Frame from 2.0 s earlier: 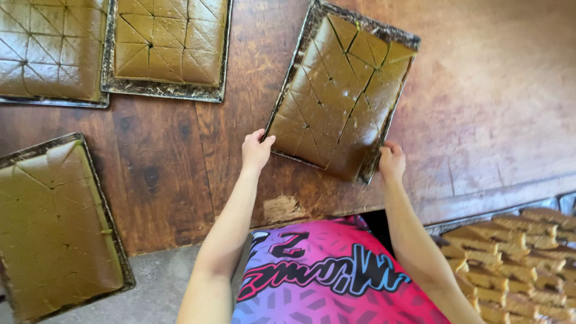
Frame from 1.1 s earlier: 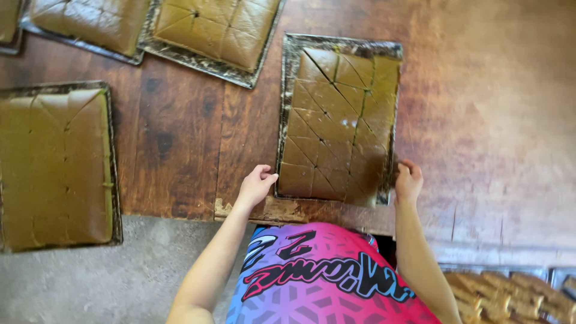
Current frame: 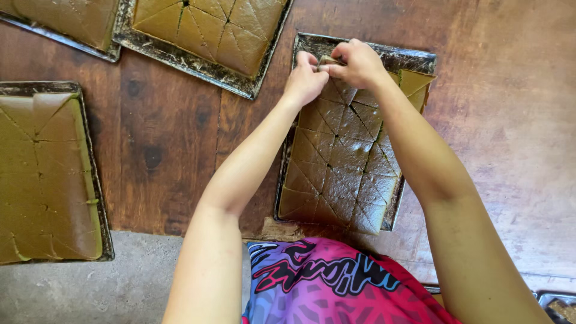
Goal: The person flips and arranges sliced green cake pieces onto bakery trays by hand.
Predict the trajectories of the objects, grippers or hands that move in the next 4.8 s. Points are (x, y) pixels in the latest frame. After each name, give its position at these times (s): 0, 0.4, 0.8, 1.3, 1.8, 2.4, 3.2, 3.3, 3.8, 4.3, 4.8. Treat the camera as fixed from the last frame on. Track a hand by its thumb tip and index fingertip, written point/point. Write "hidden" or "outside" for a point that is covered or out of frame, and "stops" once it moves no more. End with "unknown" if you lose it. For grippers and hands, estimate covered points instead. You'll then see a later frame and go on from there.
green cake wedge: (317, 79) (318, 75) (323, 79) (320, 61) (327, 47) stops
green cake wedge: (333, 67) (341, 74) (352, 64) (345, 56) stops
green cake wedge: hidden hidden hidden hidden (326, 105) (317, 100) (310, 102) (306, 99) (310, 89) (328, 87) (320, 93)
green cake wedge: hidden hidden hidden hidden hidden (333, 98) (341, 88) stops
green cake wedge: hidden hidden hidden hidden hidden hidden hidden hidden hidden (337, 129) (323, 123)
left hand: (326, 71)/(311, 58) (329, 75)/(312, 59) (321, 91)/(314, 74) (318, 79)/(315, 59) (328, 65)/(320, 33) (309, 103)/(311, 90) (306, 103)/(298, 90) (298, 105)/(290, 97) (324, 101)/(312, 70) (327, 103)/(318, 65) (316, 136)/(308, 121)
right hand: (325, 71)/(336, 57) (340, 60)/(337, 50) (352, 58)/(357, 42) (345, 49)/(352, 24) (348, 101)/(348, 90) (317, 102)/(329, 90) (341, 92)/(344, 68) (340, 94)/(341, 71) (372, 90)/(368, 78) (351, 122)/(351, 116) (318, 137)/(323, 118)

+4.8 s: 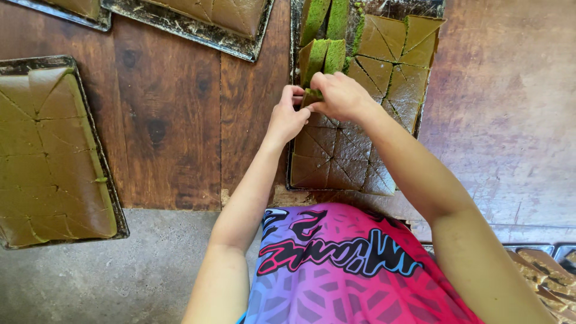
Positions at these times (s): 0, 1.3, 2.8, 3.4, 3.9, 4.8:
green cake wedge: (309, 103) (301, 92) stops
green cake wedge: hidden (307, 142) (308, 139) (299, 150) (288, 129) (301, 122)
green cake wedge: hidden (324, 132) (324, 134) (328, 126) (320, 121) (320, 121)
left hand: (310, 109)/(301, 94) (310, 105)/(298, 77) (309, 148)/(293, 115) (287, 148)/(282, 135) (290, 144)/(284, 123) (293, 142)/(285, 122)
right hand: (312, 110)/(317, 89) (361, 86)/(364, 63) (322, 141)/(316, 132) (332, 133)/(330, 114) (370, 143)/(372, 129) (310, 159)/(311, 147)

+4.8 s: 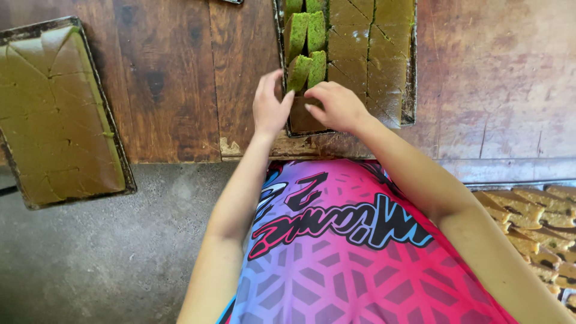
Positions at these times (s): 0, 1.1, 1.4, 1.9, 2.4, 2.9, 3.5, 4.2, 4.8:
green cake wedge: (301, 120) (310, 109) (321, 109) (299, 116) (301, 114) (299, 122) (286, 122) stops
green cake wedge: (315, 110) (333, 109) (356, 85) (321, 103) (317, 110) (316, 119) (302, 119) stops
left hand: (291, 93)/(280, 72) (326, 123)/(306, 98) (322, 114)/(312, 100) (295, 116)/(301, 94) (295, 112)/(304, 93) (292, 124)/(296, 92) outside outside outside
right hand: (308, 107)/(309, 95) (339, 121)/(346, 103) (355, 92)/(362, 79) (321, 107)/(328, 88) (313, 112)/(312, 94) (324, 118)/(328, 96) outside outside outside

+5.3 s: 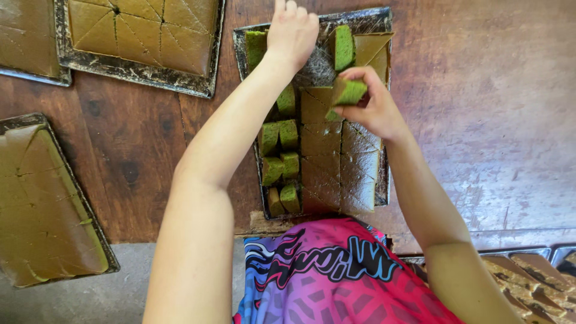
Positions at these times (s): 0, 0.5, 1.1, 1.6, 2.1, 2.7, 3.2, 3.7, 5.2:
green cake wedge: (347, 95) (369, 79) (318, 63) (318, 65) (329, 56) (321, 48) (321, 32) stops
green cake wedge: (342, 48) (342, 48) (342, 48) (351, 70) (358, 52) (354, 46) stops
green cake wedge: hidden hidden hidden hidden hidden (379, 54) (379, 42) (389, 31) (373, 33)
green cake wedge: hidden hidden hidden hidden hidden (386, 65) (386, 65) (396, 46) (405, 28)
left hand: (306, 25)/(305, 25) (311, 34)/(309, 43) (263, 127)/(260, 123) (249, 93)/(240, 94) (329, 57)/(323, 14) (309, 44)/(311, 14) (379, 16)/(383, 10) (378, 42)/(397, 7) (334, 72)/(330, 36)
right hand: (337, 111)/(346, 79) (362, 99)/(375, 68) (325, 66)/(316, 41) (348, 42)/(359, 19) (348, 52)/(351, 20) (383, 35)/(395, 15) (401, 38)/(407, 33) (389, 52)/(409, 36) (396, 44)/(415, 30)

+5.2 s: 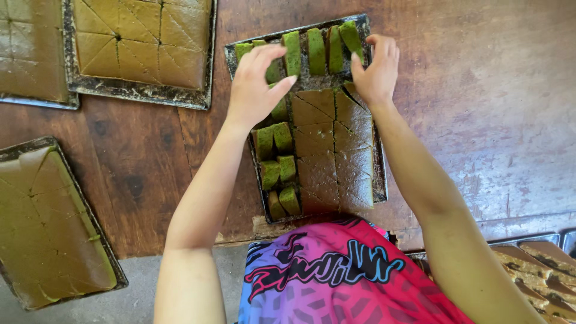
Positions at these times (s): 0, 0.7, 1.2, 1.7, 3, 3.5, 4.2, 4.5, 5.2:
green cake wedge: (308, 112) (308, 112) (309, 113) (284, 71) (293, 79) stops
green cake wedge: (322, 100) (296, 103) (319, 89) (312, 85) (314, 79) stops
green cake wedge: hidden hidden hidden (300, 144) (300, 144) (310, 128) (296, 118) stops
green cake wedge: hidden hidden hidden (312, 132) (312, 126) (315, 113) stops
green cake wedge: hidden hidden hidden hidden hidden hidden (317, 160) (317, 158) (321, 145)
left hand: (294, 80)/(286, 51) (270, 127)/(262, 98) (310, 127)/(302, 102) (291, 92)/(287, 62) (281, 84)/(270, 77) (311, 160)/(303, 141) (308, 119)/(300, 101) (289, 125)/(292, 110) (308, 168)/(297, 151)
right hand: (352, 56)/(365, 42) (295, 118)/(296, 92) (322, 90)/(317, 71) (319, 89)/(317, 69) (310, 127)/(303, 114) (319, 120)/(318, 100) (324, 123)/(329, 109) (302, 161)/(308, 149) (324, 148)/(315, 134)

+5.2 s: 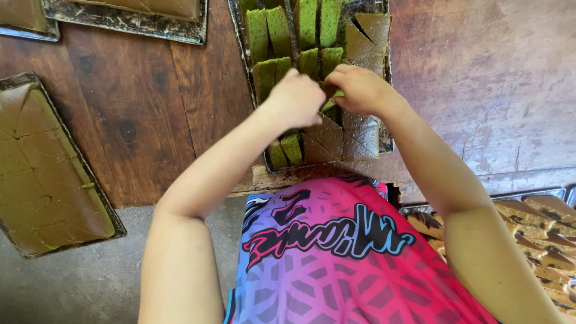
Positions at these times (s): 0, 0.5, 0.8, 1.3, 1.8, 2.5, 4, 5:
green cake wedge: (318, 117) (328, 121) (311, 103) (313, 103) (312, 89) stops
green cake wedge: (358, 42) (358, 42) (358, 42) (358, 42) (360, 18) (349, 31) outside outside
green cake wedge: (375, 26) (375, 26) (375, 26) (375, 26) (377, 17) (433, 32) outside outside
green cake wedge: hidden hidden hidden (364, 63) (364, 63) (364, 63) (386, 50) (391, 51)
green cake wedge: hidden hidden hidden (350, 74) (350, 74) (350, 74) (350, 74) (362, 51)
left hand: (318, 122)/(307, 104) (319, 139)/(326, 110) (320, 102)/(315, 76) (305, 109)/(307, 88) (349, 33)/(353, 15) (349, 63)/(364, 34) (351, 21)/outside (365, 68)/(375, 19)
right hand: (334, 102)/(326, 86) (336, 104)/(331, 88) (344, 102)/(339, 78) (385, 68)/(391, 51) (369, 33)/(383, 16) (431, 46)/(433, 49) (385, 55)/(396, 49) (425, 38)/(416, 38)

